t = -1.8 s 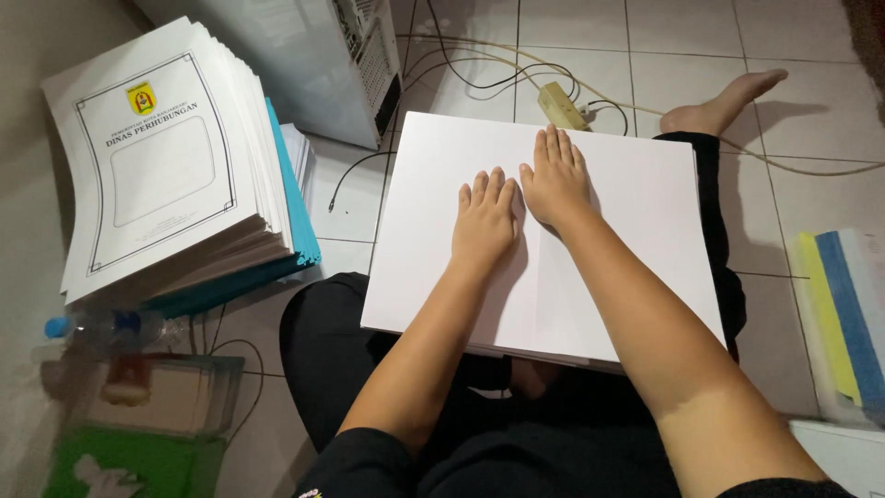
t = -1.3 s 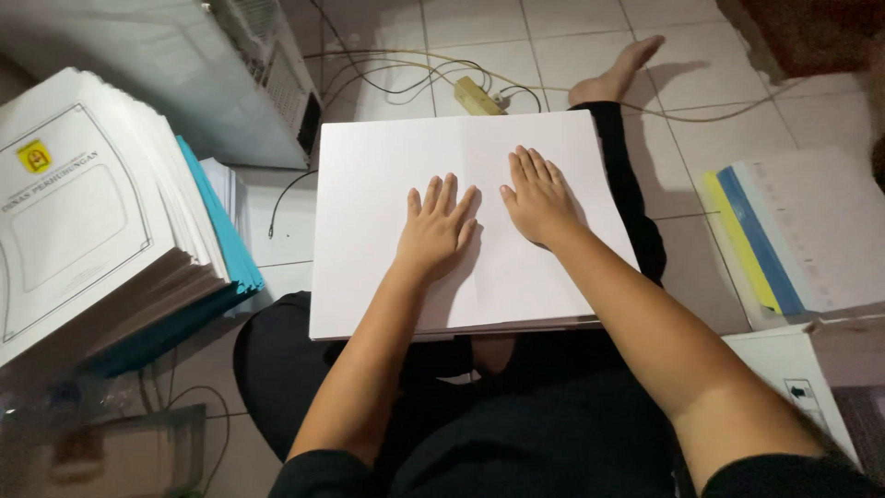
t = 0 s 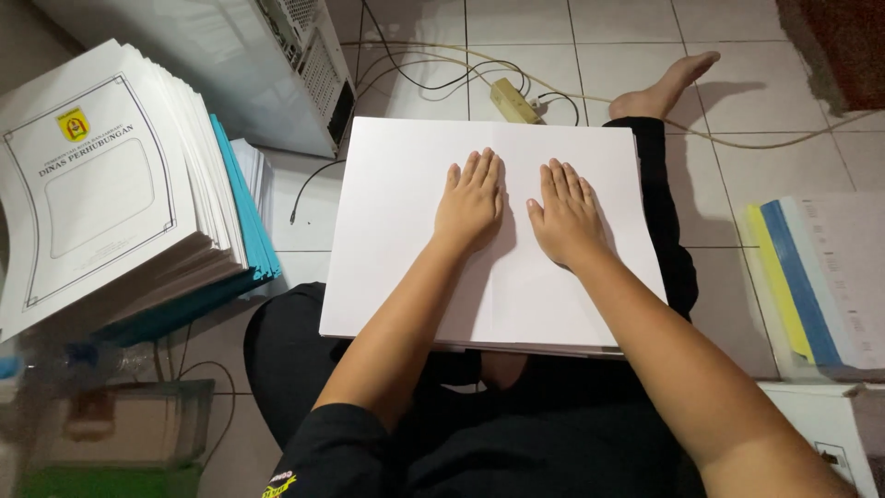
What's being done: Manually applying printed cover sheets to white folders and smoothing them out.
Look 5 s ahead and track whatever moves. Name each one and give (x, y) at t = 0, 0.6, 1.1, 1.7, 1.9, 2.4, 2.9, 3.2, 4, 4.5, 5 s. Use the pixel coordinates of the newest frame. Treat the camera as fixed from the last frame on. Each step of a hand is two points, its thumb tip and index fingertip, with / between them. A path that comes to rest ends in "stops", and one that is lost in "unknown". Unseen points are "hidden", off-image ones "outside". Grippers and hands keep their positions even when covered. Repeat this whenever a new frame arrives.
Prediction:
left hand: (499, 188)/(496, 157) (496, 199)/(496, 168) (490, 205)/(496, 173) (434, 157)/(453, 163) (462, 165)/(470, 161) (471, 171)/(482, 173) (452, 158)/(472, 150) (496, 176)/(508, 153) (472, 189)/(475, 171) (464, 191)/(472, 179) (501, 288)/(491, 249)
right hand: (530, 199)/(545, 170) (537, 197)/(541, 173) (525, 207)/(523, 184) (602, 163)/(571, 176) (572, 178)/(561, 176) (569, 173)/(553, 178) (584, 167)/(564, 172) (568, 168)/(549, 165) (490, 195)/(486, 165) (500, 162)/(500, 139) (532, 195)/(531, 168)

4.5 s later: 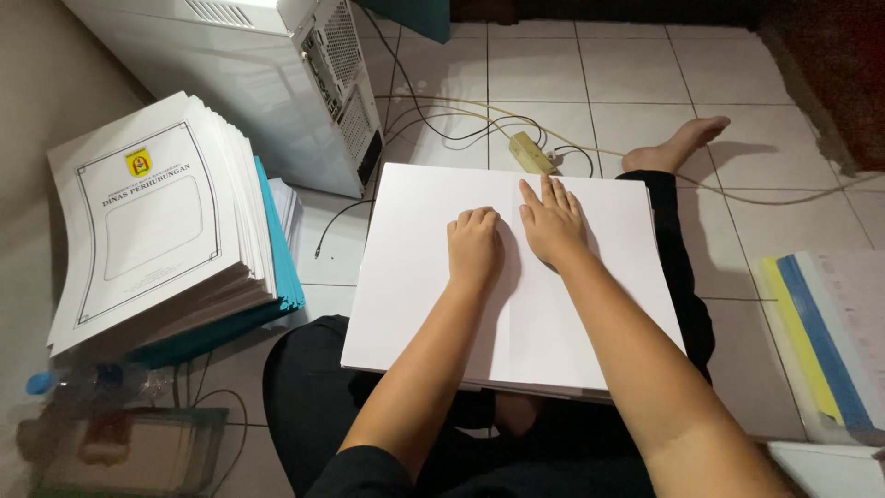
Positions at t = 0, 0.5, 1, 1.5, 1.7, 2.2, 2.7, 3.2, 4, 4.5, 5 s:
left hand: (488, 232)/(496, 221) (524, 325)/(514, 287) (537, 225)/(528, 195) (523, 258)/(518, 225) (521, 259)/(518, 226) (520, 258)/(517, 225) (515, 253)/(512, 222) (501, 254)/(499, 222) (530, 303)/(523, 266) (539, 236)/(534, 207) (554, 279)/(550, 246)
right hand: (523, 206)/(523, 185) (554, 238)/(552, 213) (557, 237)/(555, 210) (558, 238)/(557, 212) (557, 239)/(559, 211) (558, 240)/(560, 210) (576, 235)/(591, 209) (515, 235)/(518, 203) (582, 244)/(604, 219) stops

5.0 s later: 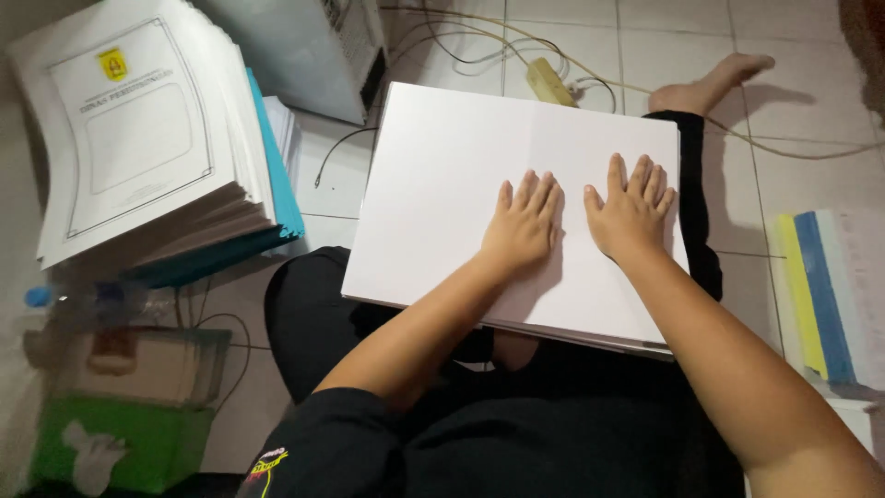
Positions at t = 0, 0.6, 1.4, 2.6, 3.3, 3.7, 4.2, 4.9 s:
white folder with printed cover and yellow logo: (130, 127) (130, 127) (531, 198) (539, 185) (537, 173) (534, 165) (534, 171) (562, 172)
left hand: (556, 222)/(556, 187) (273, 162)/(226, 133) (581, 281)/(586, 235) (486, 163)/(467, 120) (486, 152)/(483, 115) (481, 150)/(462, 137) (478, 152)/(463, 135) (499, 154)/(510, 126)
right hand: (589, 187)/(618, 161) (461, 224)/(475, 185) (588, 175)/(596, 144) (601, 185)/(614, 157) (591, 176)/(619, 149) (596, 175)/(609, 147) (592, 165)/(592, 167) (607, 168)/(619, 152)

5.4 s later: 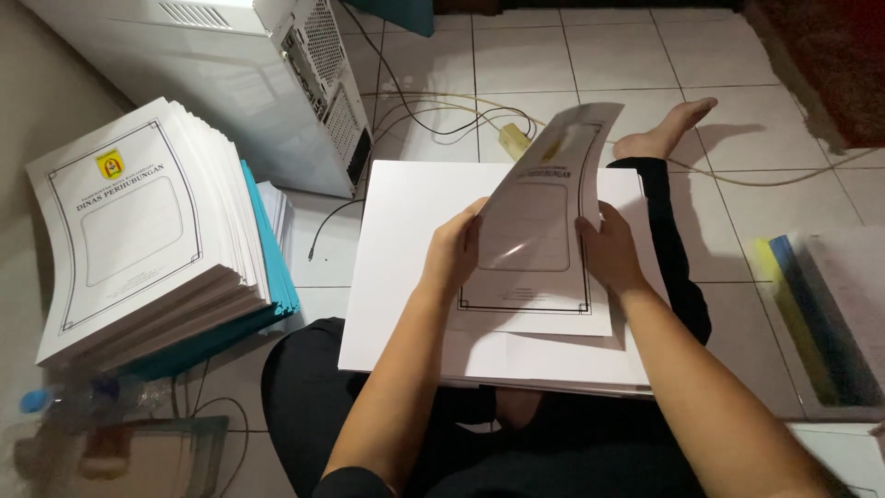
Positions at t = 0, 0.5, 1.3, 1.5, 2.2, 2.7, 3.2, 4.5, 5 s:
white folder with printed cover and yellow logo: (535, 225) (523, 219) (520, 226) (517, 224) (517, 223) (519, 225) (519, 227) (512, 206) (518, 201)
left hand: (475, 218)/(487, 198) (468, 212)/(460, 192) (467, 221)/(446, 195) (461, 219)/(446, 193) (464, 220)/(448, 200) (467, 220)/(450, 199) (466, 221)/(453, 201) (460, 213)/(438, 204) (463, 217)/(450, 209)
right hand: (576, 215)/(590, 199) (588, 213)/(588, 196) (574, 222)/(582, 200) (578, 218)/(591, 197) (570, 226)/(579, 205) (568, 230)/(574, 210) (570, 233)/(574, 209) (572, 228)/(583, 201) (574, 223)/(591, 190)

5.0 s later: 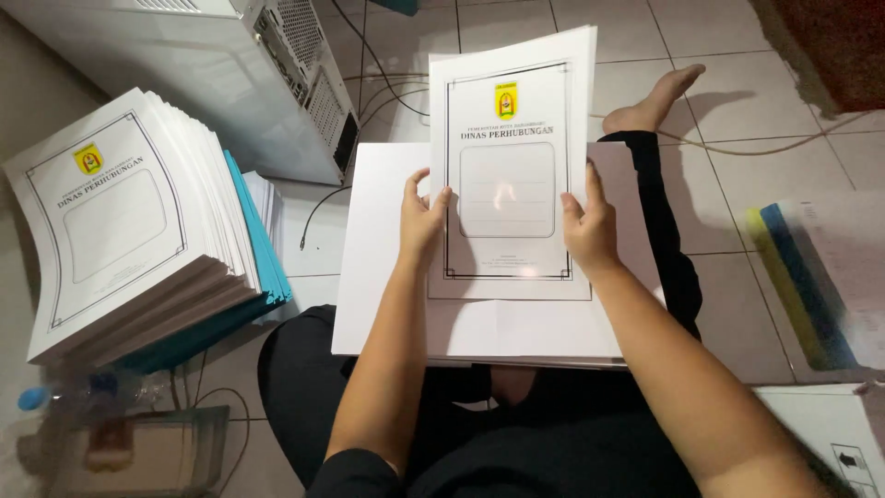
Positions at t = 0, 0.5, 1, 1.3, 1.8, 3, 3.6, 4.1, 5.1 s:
white folder with printed cover and yellow logo: (507, 174) (501, 188) (495, 186) (496, 178) (492, 186) (489, 180) (490, 167) (581, 245) (576, 249)
left hand: (452, 194)/(439, 186) (441, 195)/(438, 178) (431, 202)/(431, 184) (430, 200)/(431, 184) (435, 198)/(431, 183) (448, 189)/(432, 185) (444, 183)/(423, 173) (480, 226)/(491, 215) (506, 266)/(497, 225)
right hand: (565, 194)/(582, 159) (562, 184)/(559, 178) (560, 191)/(559, 184) (565, 194)/(565, 179) (559, 197)/(561, 184) (556, 198)/(556, 197) (561, 196)/(560, 181) (651, 279)/(651, 251) (638, 273)/(654, 237)

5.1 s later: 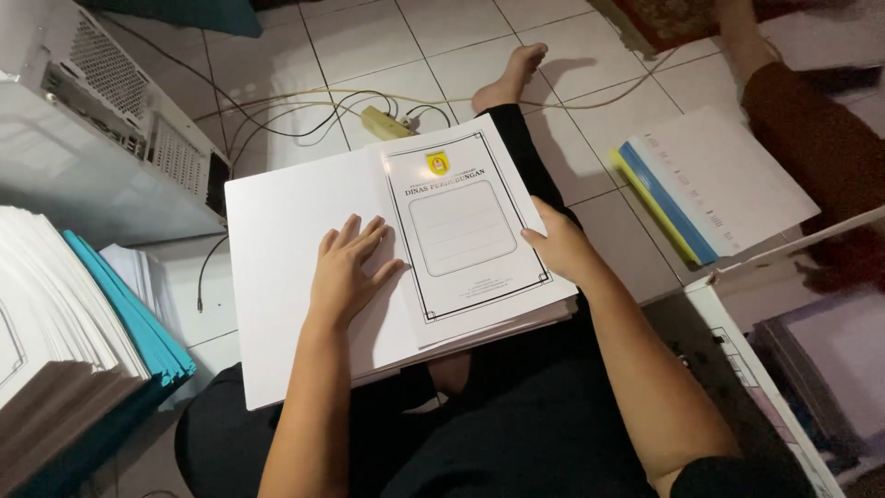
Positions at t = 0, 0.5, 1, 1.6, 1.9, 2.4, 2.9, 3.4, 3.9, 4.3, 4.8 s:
white folder with printed cover and yellow logo: (463, 228) (466, 227) (465, 227) (469, 216) (466, 222) (460, 225) (467, 211) (411, 190) (390, 259) (386, 245) (386, 245)
left hand: (404, 263)/(386, 226) (404, 263)/(387, 227) (404, 262)/(387, 227) (404, 268)/(392, 227) (405, 277)/(388, 225) (402, 274)/(387, 226) (407, 273)/(386, 224) (372, 247)/(364, 214) (315, 262)/(290, 219) (350, 256)/(333, 231) (347, 255)/(329, 232)
right hand: (520, 235)/(526, 198) (521, 233)/(527, 198) (525, 234)/(533, 201) (540, 214)/(531, 179) (536, 221)/(532, 188) (526, 226)/(528, 198) (521, 202)/(516, 215) (402, 279)/(410, 251) (389, 322)/(383, 278) (367, 266)/(370, 226) (364, 213)/(374, 180)

